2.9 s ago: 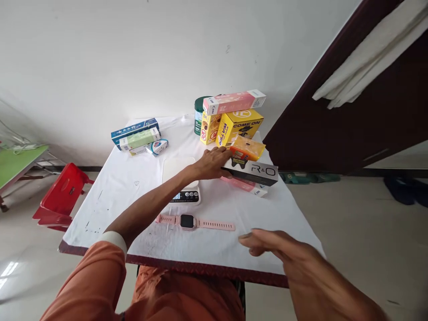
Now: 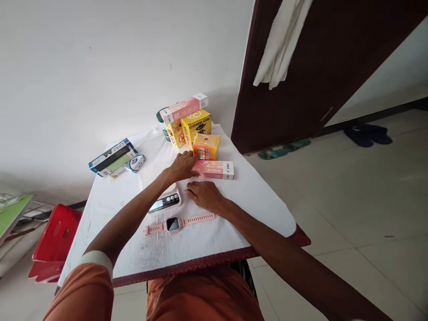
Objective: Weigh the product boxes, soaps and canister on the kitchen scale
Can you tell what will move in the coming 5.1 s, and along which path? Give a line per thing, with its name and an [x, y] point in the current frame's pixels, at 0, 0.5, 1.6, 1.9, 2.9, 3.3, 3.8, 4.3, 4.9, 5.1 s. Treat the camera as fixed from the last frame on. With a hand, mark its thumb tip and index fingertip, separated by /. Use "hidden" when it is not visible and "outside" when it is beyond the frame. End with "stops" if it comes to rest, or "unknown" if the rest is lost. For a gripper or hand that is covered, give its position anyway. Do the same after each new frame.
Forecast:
pink toothpaste box with blue logo: [211, 169] [206, 160] [149, 184] [151, 183] [114, 181] [115, 178] [113, 174] stops
orange soap pack: [206, 147] [206, 147] [206, 147] [206, 147] [206, 147] [206, 147] [206, 147] [210, 143] [179, 160] [152, 169]
left hand: [197, 176]/[198, 165] [191, 171]/[189, 157] [121, 184]/[108, 171] [154, 188]/[146, 169] [118, 186]/[113, 177] [117, 181]/[115, 174] [119, 176]/[115, 168] [226, 147]/[200, 131] [186, 163]/[166, 140] [159, 171]/[142, 153]

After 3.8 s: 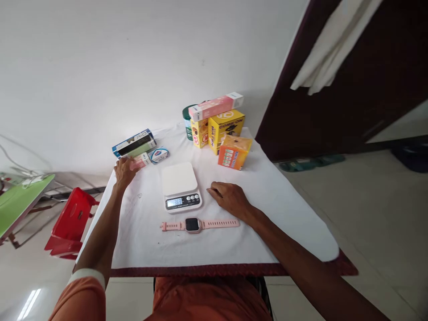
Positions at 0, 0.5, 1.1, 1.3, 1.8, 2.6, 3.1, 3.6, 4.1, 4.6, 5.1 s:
orange soap pack: [234, 152] [241, 146] [208, 159] [178, 165] [174, 171] [173, 170] [129, 175] [125, 171] stops
left hand: [139, 167]/[135, 160] [260, 151]/[231, 131] [216, 162]/[197, 136] [185, 168]/[169, 147] [182, 177]/[163, 152] [183, 180]/[157, 160] [138, 177]/[118, 171] [137, 171]/[114, 170] [199, 143]/[180, 124] [239, 134]/[223, 120] [207, 116]/[207, 106]

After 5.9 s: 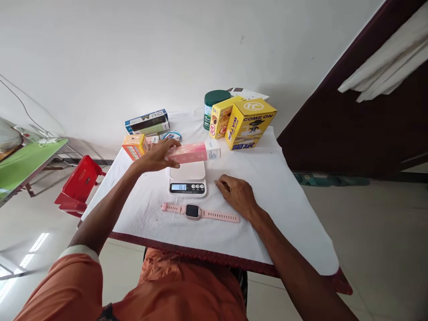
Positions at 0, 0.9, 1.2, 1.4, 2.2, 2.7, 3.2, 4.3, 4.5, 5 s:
pink toothpaste box with white ends: [191, 153] [182, 163] [186, 163] [185, 156] [160, 130] [157, 133] stops
yellow COME ON box: [249, 124] [249, 124] [249, 124] [249, 124] [249, 124] [249, 124] [251, 123] [185, 147] stops
left hand: [178, 165]/[180, 149] [171, 158]/[165, 135] [185, 171]/[185, 157] [182, 163]/[181, 153] [164, 137]/[162, 129] [248, 125]/[243, 106] [257, 129]/[250, 108] [187, 156]/[184, 124] [185, 158]/[182, 118] [177, 152]/[164, 114]

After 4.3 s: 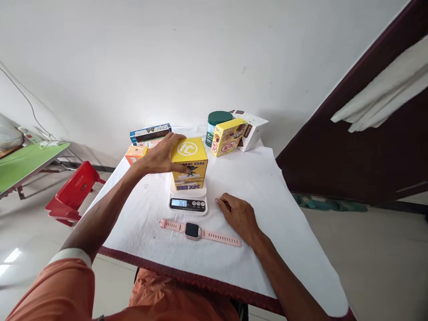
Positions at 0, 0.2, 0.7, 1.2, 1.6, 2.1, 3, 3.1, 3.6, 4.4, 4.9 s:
yellow COME ON box: [189, 162] [190, 162] [190, 162] [155, 167] [128, 170] [126, 167] stops
yellow chocolate snack box: [229, 136] [229, 136] [229, 136] [229, 136] [229, 136] [229, 136] [218, 140] [218, 142] [195, 136] [177, 166] [178, 165]
left hand: [190, 171]/[189, 140] [189, 174]/[187, 134] [181, 167]/[171, 129] unknown
right hand: [218, 198]/[223, 208] [218, 199]/[223, 208] [217, 199]/[222, 208] [216, 200]/[223, 209] [216, 199]/[223, 208] [225, 182]/[231, 182] [231, 140]/[227, 126] [231, 140]/[226, 128] [200, 137]/[204, 121] [176, 156]/[184, 134] [182, 168]/[187, 143]

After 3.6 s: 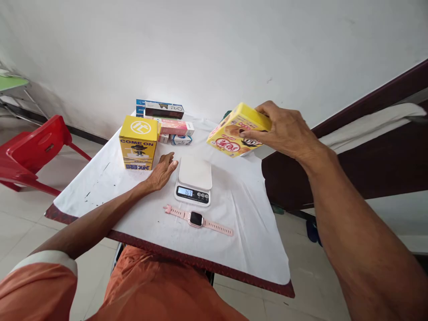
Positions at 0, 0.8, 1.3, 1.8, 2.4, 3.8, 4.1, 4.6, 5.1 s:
yellow chocolate snack box: [239, 131] [208, 157] [209, 156] [189, 124] [176, 130] [180, 130] stops
green canister: [227, 116] [227, 116] [227, 116] [227, 116] [227, 116] [225, 140] [212, 154] stops
left hand: [175, 160]/[174, 154] [175, 159]/[174, 153] [176, 161]/[175, 154] [180, 168]/[180, 160] [176, 160]/[175, 151] stops
right hand: [239, 133]/[245, 117] [218, 148]/[222, 124] [211, 160]/[217, 134] [195, 126]/[197, 114] [174, 134]/[175, 117] [223, 139]/[235, 114] [205, 159]/[215, 128] [217, 150]/[217, 128] [248, 131]/[239, 120]

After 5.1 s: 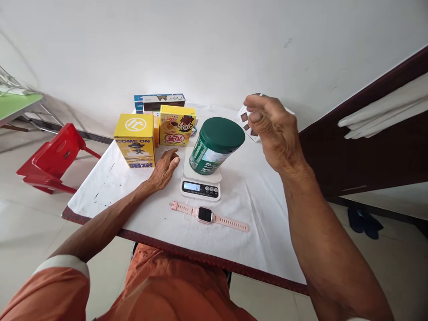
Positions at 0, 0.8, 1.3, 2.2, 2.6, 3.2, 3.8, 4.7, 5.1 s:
green canister: [215, 146] [183, 139] [171, 137] stops
white Super Meal box: [253, 119] [253, 119] [253, 119] [253, 119] [265, 116] [252, 132] [231, 158] [227, 156] [245, 164]
left hand: [177, 160]/[178, 152] [154, 187]/[159, 192] [155, 186]/[160, 189] [145, 179]/[144, 182] [169, 174]/[166, 181] [169, 174]/[167, 180] [168, 175]/[165, 184] [192, 175]/[189, 172] [226, 162]/[231, 133]
right hand: [249, 114]/[241, 103] [181, 143]/[195, 103] [166, 141]/[178, 113] [219, 114]/[228, 104] [265, 110]/[295, 98] unknown

